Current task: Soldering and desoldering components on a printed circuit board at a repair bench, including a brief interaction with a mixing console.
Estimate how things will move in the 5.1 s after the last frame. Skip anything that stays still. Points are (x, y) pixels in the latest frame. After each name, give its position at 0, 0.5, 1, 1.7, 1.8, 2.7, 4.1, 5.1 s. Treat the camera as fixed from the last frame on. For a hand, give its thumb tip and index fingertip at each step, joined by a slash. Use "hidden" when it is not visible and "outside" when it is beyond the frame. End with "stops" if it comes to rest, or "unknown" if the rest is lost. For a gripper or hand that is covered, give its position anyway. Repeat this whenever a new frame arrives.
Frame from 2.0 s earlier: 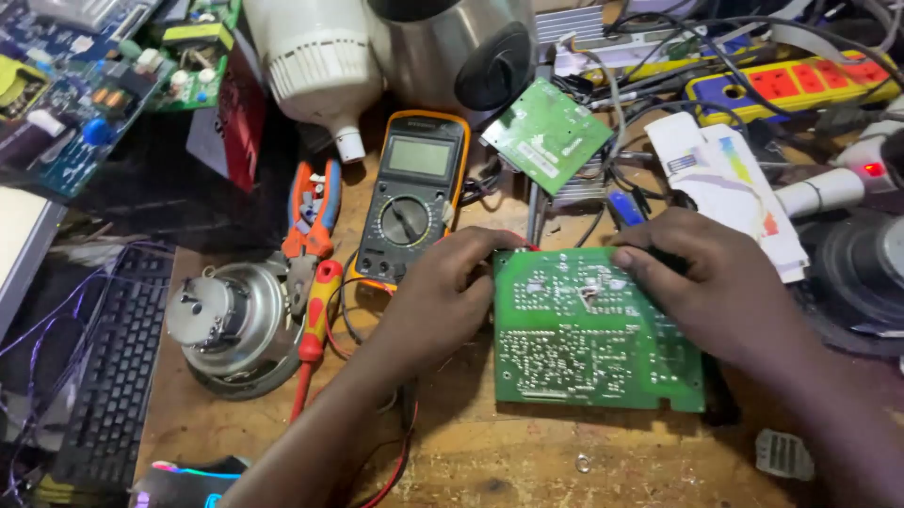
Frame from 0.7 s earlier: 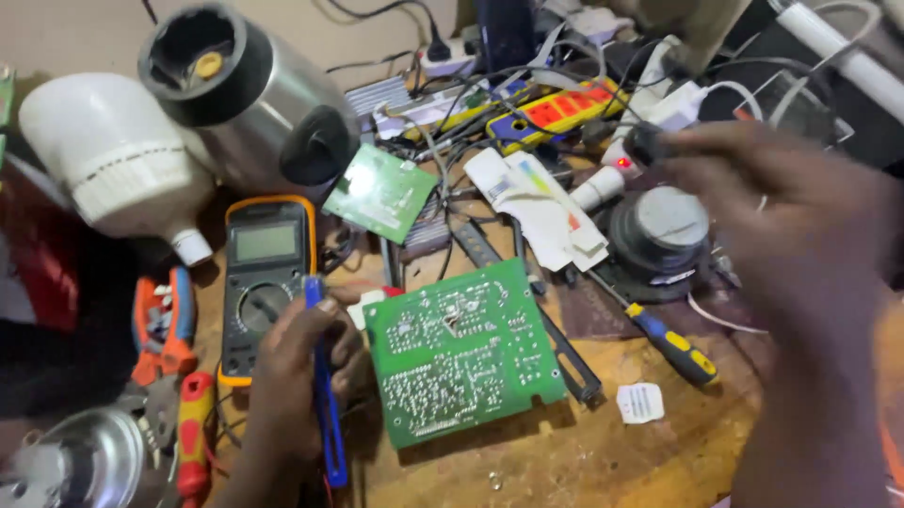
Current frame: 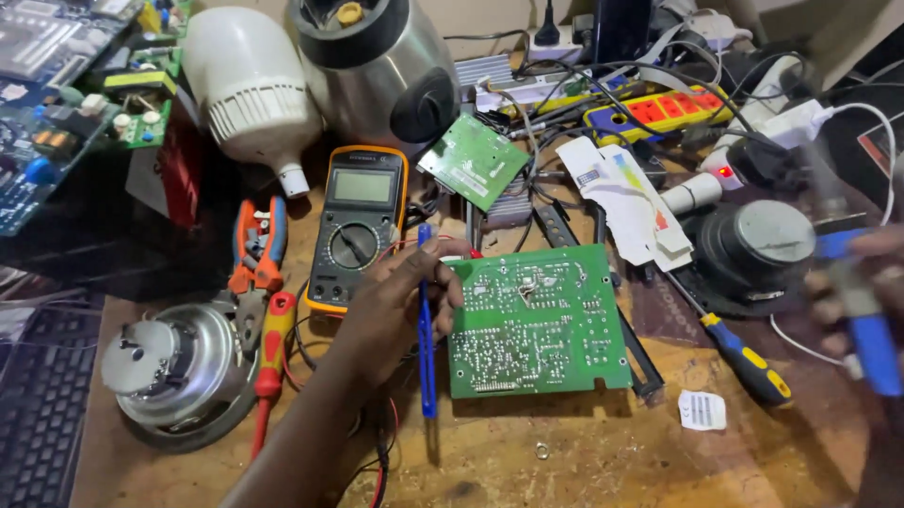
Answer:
blue and grey soldering iron: (850, 282) (735, 187) (705, 244) (693, 249) (688, 251) (696, 261) (686, 319) (691, 329)
left hand: (433, 245)/(474, 252) (436, 243)/(477, 257) (436, 248)/(457, 263) (455, 255)/(474, 255) (458, 256)/(471, 272) (463, 256)/(462, 278) (466, 258)/(457, 285) (466, 258)/(465, 280)
right hand: (847, 244)/(809, 289) (719, 224)/(706, 132) (723, 225)/(694, 230) (708, 233)/(682, 235) (699, 235)/(673, 245) (703, 281)/(694, 267) (712, 359)/(712, 379) (711, 375)/(715, 386)

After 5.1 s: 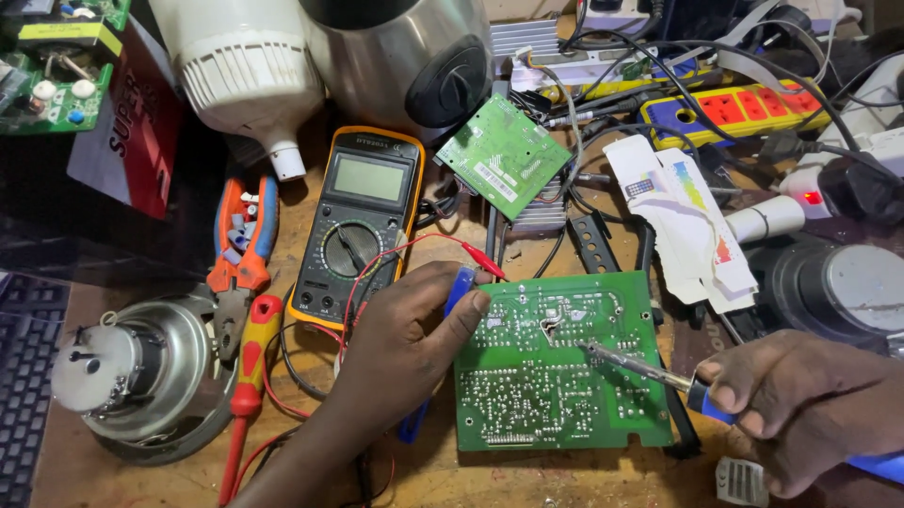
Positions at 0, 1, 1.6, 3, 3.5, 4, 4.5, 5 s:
blue toothbrush: (436, 353) (470, 367) (470, 314) (435, 315) (437, 315) (429, 316) stops
blue and grey soldering iron: (756, 413) (778, 422) (793, 409) (791, 384) (787, 385) (750, 397) stops
left hand: (482, 295)/(478, 314) (517, 380)/(523, 365) (499, 335)/(543, 332) (488, 320)/(494, 289) (489, 320)/(493, 284) (482, 320)/(491, 286) (487, 317)/(493, 289) (486, 311)/(499, 292)
right hand: (777, 481)/(779, 493) (795, 444)/(785, 490) (780, 437)/(793, 474) (798, 437)/(803, 430) (771, 422)/(804, 440) (756, 436)/(751, 447) (734, 425)/(744, 453) (722, 407)/(743, 443)

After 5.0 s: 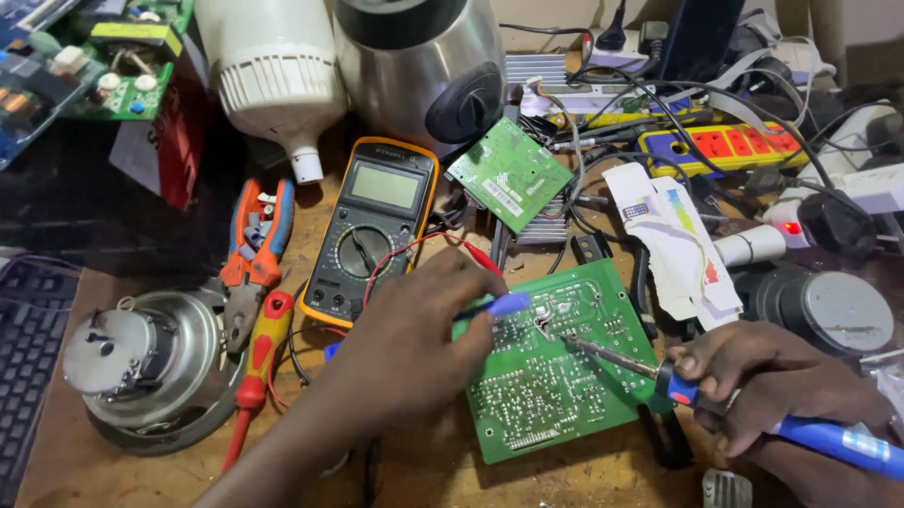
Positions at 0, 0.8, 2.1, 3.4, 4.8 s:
large green circuit board: (559, 360) (562, 350) (568, 370) (561, 475) (561, 475)
blue toothbrush: (438, 323) (415, 299) (462, 344) outside outside
blue and grey soldering iron: (732, 405) (750, 398) (865, 373) hidden hidden
left hand: (494, 317)/(505, 301) (456, 321)/(485, 298) (496, 344)/(513, 335) outside outside
right hand: (710, 416)/(730, 450) (742, 415)/(753, 444) (777, 407)/(819, 393) outside outside

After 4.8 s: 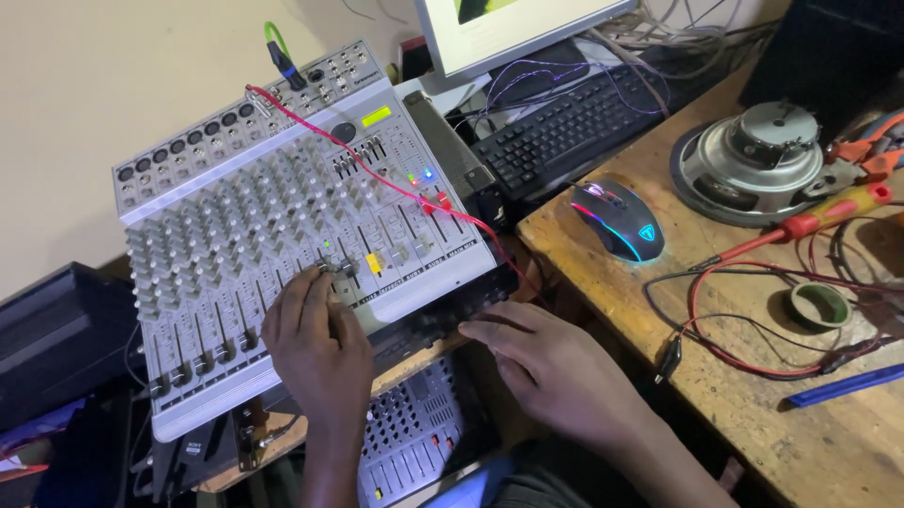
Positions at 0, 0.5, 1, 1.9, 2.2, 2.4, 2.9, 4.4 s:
left hand: (329, 299)/(326, 274) (339, 302)/(340, 273) (524, 334)/(542, 318) outside outside outside outside outside
right hand: (505, 358)/(461, 330) (513, 355)/(466, 326) (566, 378)/(533, 341) outside outside outside outside outside

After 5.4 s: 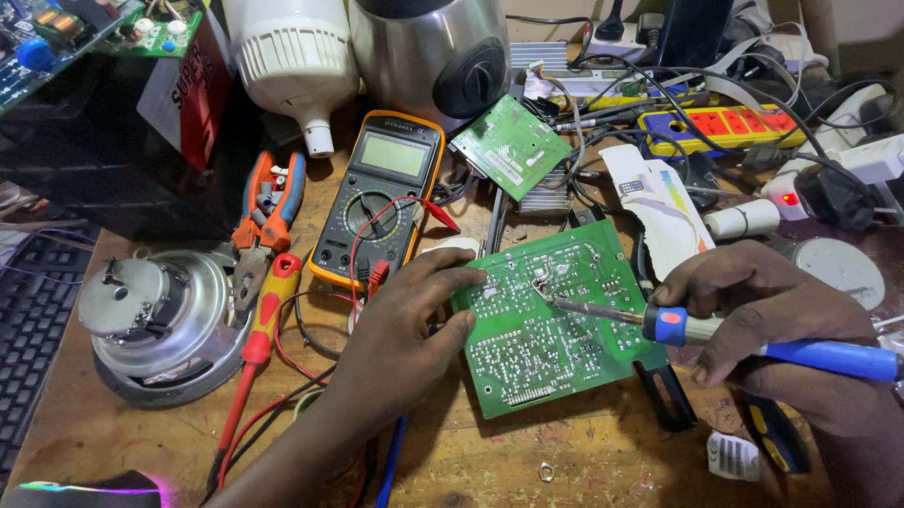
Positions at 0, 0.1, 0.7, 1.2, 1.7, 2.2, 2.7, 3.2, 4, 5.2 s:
large green circuit board: (557, 319) (556, 319) (552, 314) (552, 314) (556, 315) (557, 308) (555, 303) (548, 298) stops
blue toothbrush: (394, 454) (394, 454) (402, 430) (420, 404) (452, 338) (453, 279) (441, 279) (428, 301) (416, 319) (417, 320)
blue and grey soldering iron: (713, 334) (714, 334) (701, 322) (708, 322) (721, 327) (769, 285) (759, 285) (739, 295) (730, 288) (741, 293)
left hand: (468, 317)/(483, 275) (469, 317)/(483, 276) (424, 372)/(411, 357) (466, 398)/(455, 364) (504, 349)/(518, 311) (496, 287)/(514, 288) (489, 282)/(494, 281) (469, 297)/(440, 296) (468, 290)/(465, 263) (474, 295)/(468, 255)
right hand: (703, 367)/(705, 394) (698, 366)/(704, 392) (692, 342)/(697, 368) (694, 354)/(699, 372) (703, 360)/(702, 369) (760, 314)/(758, 314) (758, 310)/(752, 306) (744, 327)/(731, 319) (716, 313)/(735, 319) (731, 319)/(741, 325)

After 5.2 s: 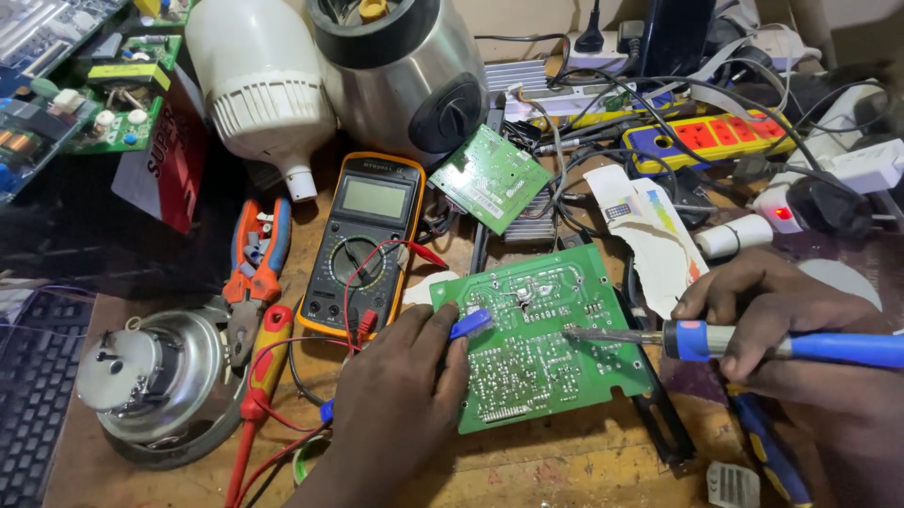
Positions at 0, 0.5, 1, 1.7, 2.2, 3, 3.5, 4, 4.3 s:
blue and grey soldering iron: (730, 341) (733, 349) (729, 342) (731, 336) (727, 324) (729, 333) (749, 368) (750, 390) (744, 388)
right hand: (721, 369)/(732, 376) (724, 379)/(738, 401) (719, 374)/(735, 383) (736, 370)/(743, 373) (737, 347)/(741, 345) (736, 372)/(748, 363) (757, 415)/(785, 394) (779, 436)/(754, 363) (756, 441)/(756, 388)

